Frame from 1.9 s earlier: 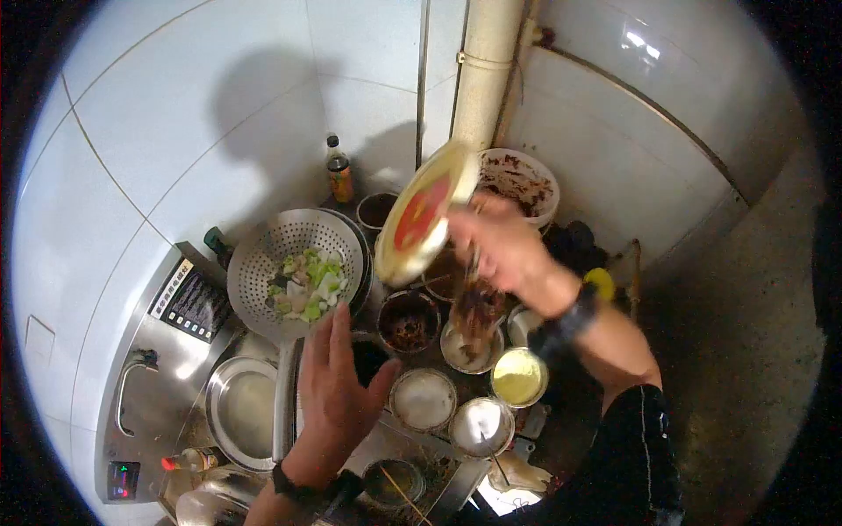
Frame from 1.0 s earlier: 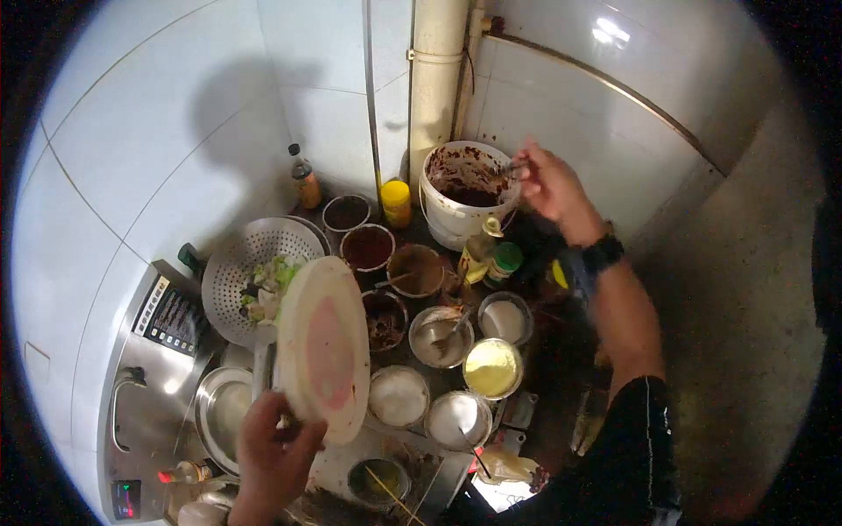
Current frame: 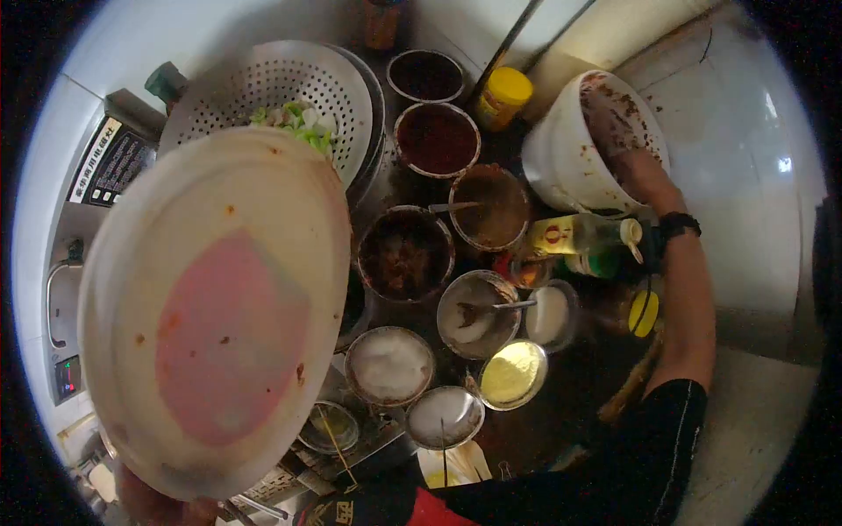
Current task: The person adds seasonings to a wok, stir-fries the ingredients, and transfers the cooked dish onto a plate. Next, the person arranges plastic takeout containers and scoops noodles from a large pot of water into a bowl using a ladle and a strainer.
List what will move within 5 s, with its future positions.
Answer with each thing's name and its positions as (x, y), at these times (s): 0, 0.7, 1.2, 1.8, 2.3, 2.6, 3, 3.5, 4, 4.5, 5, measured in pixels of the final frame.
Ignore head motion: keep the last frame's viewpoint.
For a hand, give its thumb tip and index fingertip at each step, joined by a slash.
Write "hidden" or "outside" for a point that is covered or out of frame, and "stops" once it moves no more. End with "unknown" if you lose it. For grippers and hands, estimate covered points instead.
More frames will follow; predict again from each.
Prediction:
round plastic bucket lid with red label: (217, 313) (144, 384) (117, 389) (128, 377) (113, 420) (135, 401) (128, 401) (112, 413) (105, 422) outside (588, 384)
small metal spoon: hidden hidden (631, 135) (512, 216) (652, 130) (644, 131) (634, 131) (626, 132) (625, 154) (587, 210) (509, 306)
left hand: (183, 479)/(134, 418) (162, 523)/(119, 471) (161, 525)/(116, 489) (153, 522)/(112, 473) outside/(121, 516) (158, 525)/(120, 487) (155, 525)/(117, 480) outside/(110, 481) outside/(111, 493) outside outside
right hand: (623, 165)/(615, 158) (606, 167)/(607, 166) (658, 142)/(646, 137) (567, 250)/(559, 233) (686, 169)/(683, 152) (614, 118)/(615, 105) (594, 143)/(593, 136) (637, 140)/(626, 130) (664, 188)/(645, 176) outside (558, 438)/(572, 418)

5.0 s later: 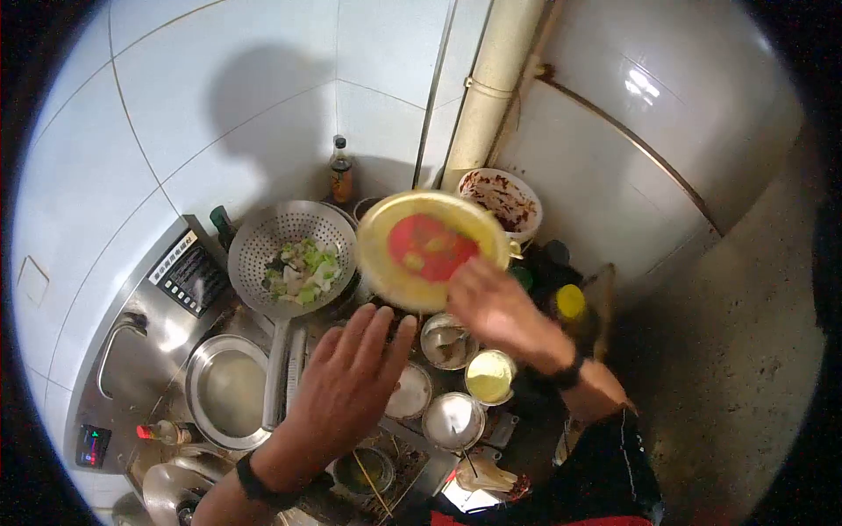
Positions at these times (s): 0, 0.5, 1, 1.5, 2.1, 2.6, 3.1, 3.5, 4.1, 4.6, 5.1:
round plastic bucket lid with red label: (432, 250) (498, 195) stops
small metal spoon: (434, 282) (396, 337) (385, 339) (386, 314) (380, 321) (390, 319) (392, 327) (389, 336) (389, 335) (375, 368) outside
left hand: (387, 381)/(398, 331) (256, 489)/(240, 455) outside/(193, 517) outside outside outside outside outside outside outside outside
right hand: (465, 305)/(462, 291) (489, 218)/(491, 205) (402, 345)/(419, 327) (395, 313)/(395, 309) (395, 320)/(397, 318) (407, 309)/(404, 312) (410, 302)/(408, 307) (404, 307)/(402, 311) (404, 306)/(401, 307) (429, 321)/(422, 320) outside

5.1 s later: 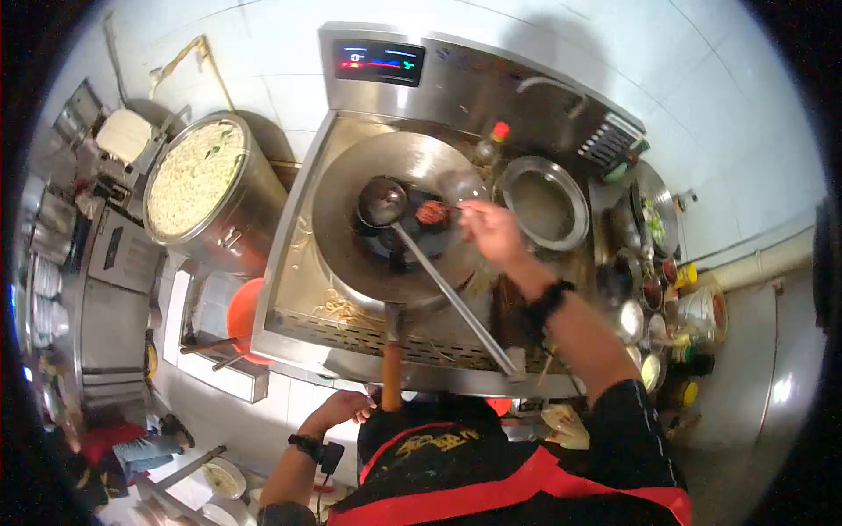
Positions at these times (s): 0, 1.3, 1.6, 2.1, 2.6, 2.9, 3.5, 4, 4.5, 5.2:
small metal spoon: (445, 210) (685, 301) hidden hidden hidden hidden (395, 399) (398, 405) (417, 401) (466, 371)
glass sauce jar with red label: (671, 332) (671, 332) (671, 332) (683, 331) (695, 330) (645, 303) (383, 348) (371, 358) (383, 349) (401, 331)
left hand: (367, 392)/(371, 400) (383, 358)/(375, 355) (395, 331)/(380, 326) unknown
right hand: (469, 210)/(460, 205) (689, 301)/(689, 300) (672, 325)/(672, 327) unknown

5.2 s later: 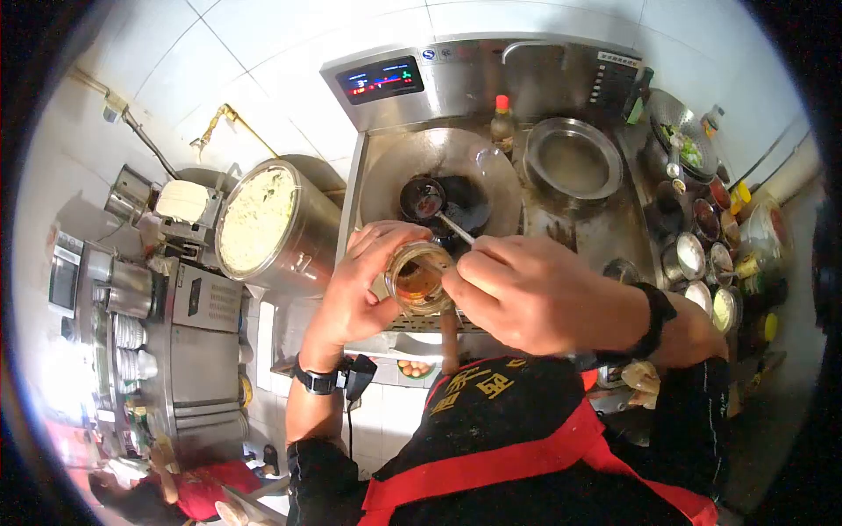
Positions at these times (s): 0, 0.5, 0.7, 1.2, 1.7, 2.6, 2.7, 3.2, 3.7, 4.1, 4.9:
small metal spoon: (432, 270) (438, 270) (444, 273) (464, 231) (445, 193) (370, 292) (371, 291) (369, 281) (385, 239) (397, 209) hidden
glass sauce jar with red label: (418, 276) (434, 269) (436, 267) (438, 243) (366, 270) (368, 293) (368, 294) (368, 282) (370, 273) (379, 219) (501, 211)
left hand: (406, 290)/(423, 231) (413, 287)/(439, 233) (414, 282)/(439, 232) (429, 270)/(443, 231) (380, 293)/(371, 266) (379, 310)/(367, 266) (378, 310)/(364, 266) (388, 280)/(349, 272) (383, 278)/(359, 252) (370, 225)/(371, 197) (501, 230)/(490, 199)
right hand: (483, 310)/(470, 285) (466, 292)/(453, 276) (473, 285)/(473, 273) (487, 211)/(478, 219) (474, 178)/(468, 180) (399, 315)/(386, 297) (399, 315)/(388, 298) (384, 279)/(383, 274) (398, 282)/(400, 275) (424, 206)/(418, 203) (515, 241)/(541, 175)

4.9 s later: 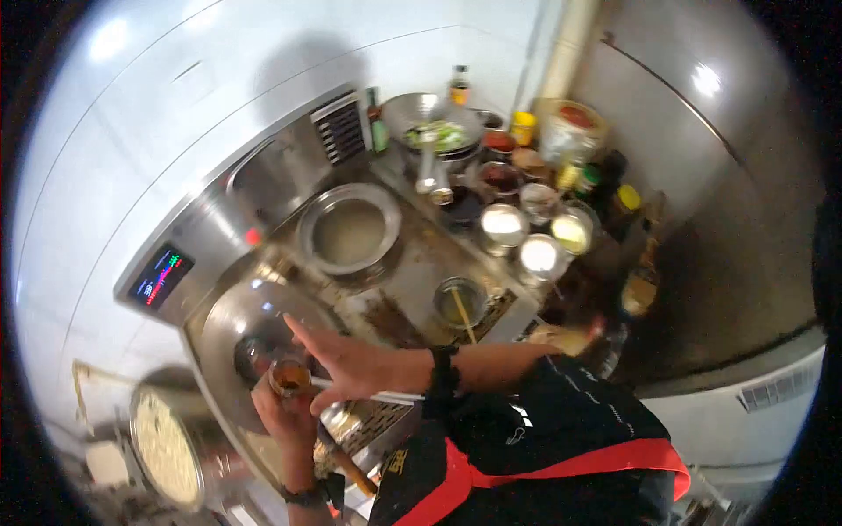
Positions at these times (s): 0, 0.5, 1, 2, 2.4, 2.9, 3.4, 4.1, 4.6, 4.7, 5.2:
glass sauce jar with red label: (289, 377) (546, 156) hidden hidden hidden hidden hidden (568, 172) stops
long-handled steel ladle: (270, 366) (270, 366) (270, 366) (299, 363) (294, 374) (297, 389) (309, 369) (309, 360) (308, 353) (301, 348) (300, 343)
large perforated steel strainer: (430, 126) (430, 126) (430, 126) (430, 126) (430, 126) (430, 126) (430, 126) (438, 124) (380, 117) (327, 156) (189, 410)
left hand: (305, 384)/(279, 368) (370, 351)/(350, 309) (338, 496)/(326, 497) (352, 465)/(356, 468) (348, 463)/(359, 465) (354, 470)/(368, 468) (300, 404)/(278, 383) (444, 182)/(443, 175) (394, 276)/(393, 267) (355, 370)/(353, 349) (301, 507)/(295, 505)
right hand: (315, 397)/(290, 332) (544, 154)/(572, 125) (554, 185)/(563, 179) (383, 425)/(367, 402) (358, 442)/(366, 441) (352, 437)/(360, 438) (355, 404)/(353, 399) (382, 370)/(383, 373) (378, 383)/(372, 378) (380, 400)/(372, 388) (390, 421)/(372, 388)

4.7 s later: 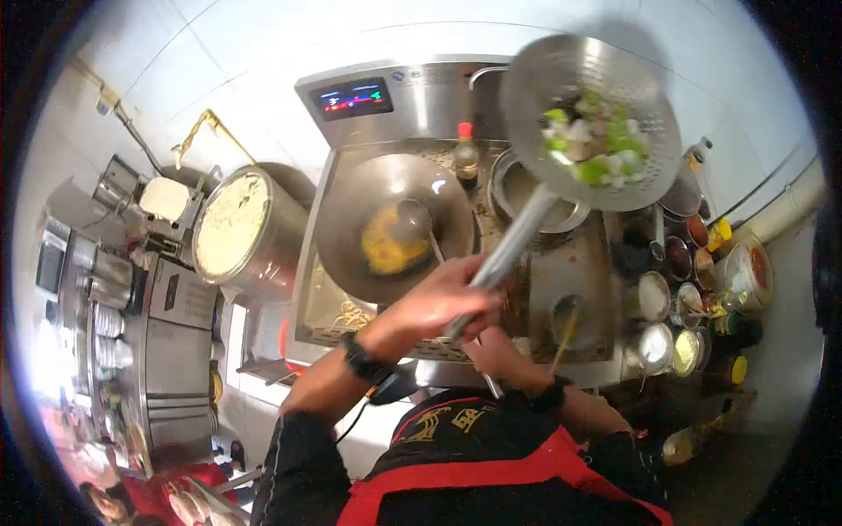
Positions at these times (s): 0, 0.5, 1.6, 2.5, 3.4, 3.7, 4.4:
long-handled steel ladle: (433, 243) (446, 235) (394, 234) (453, 306) (415, 284) (421, 259) (464, 238)
large perforated steel strainer: (591, 122) (297, 211) (332, 183) (692, 178) (654, 184) stops
left hand: (504, 298)/(509, 280) (313, 357)/(309, 350) (310, 347)/(304, 338) (642, 201)/(644, 203) (383, 365)/(391, 364) (385, 365)/(385, 368) (383, 367)/(381, 372)
right hand: (463, 336)/(463, 321) (455, 358)/(468, 322) (481, 353)/(473, 325) (512, 353)/(510, 328) (465, 377)/(464, 347) (451, 349)/(453, 319) (487, 364)/(499, 335)

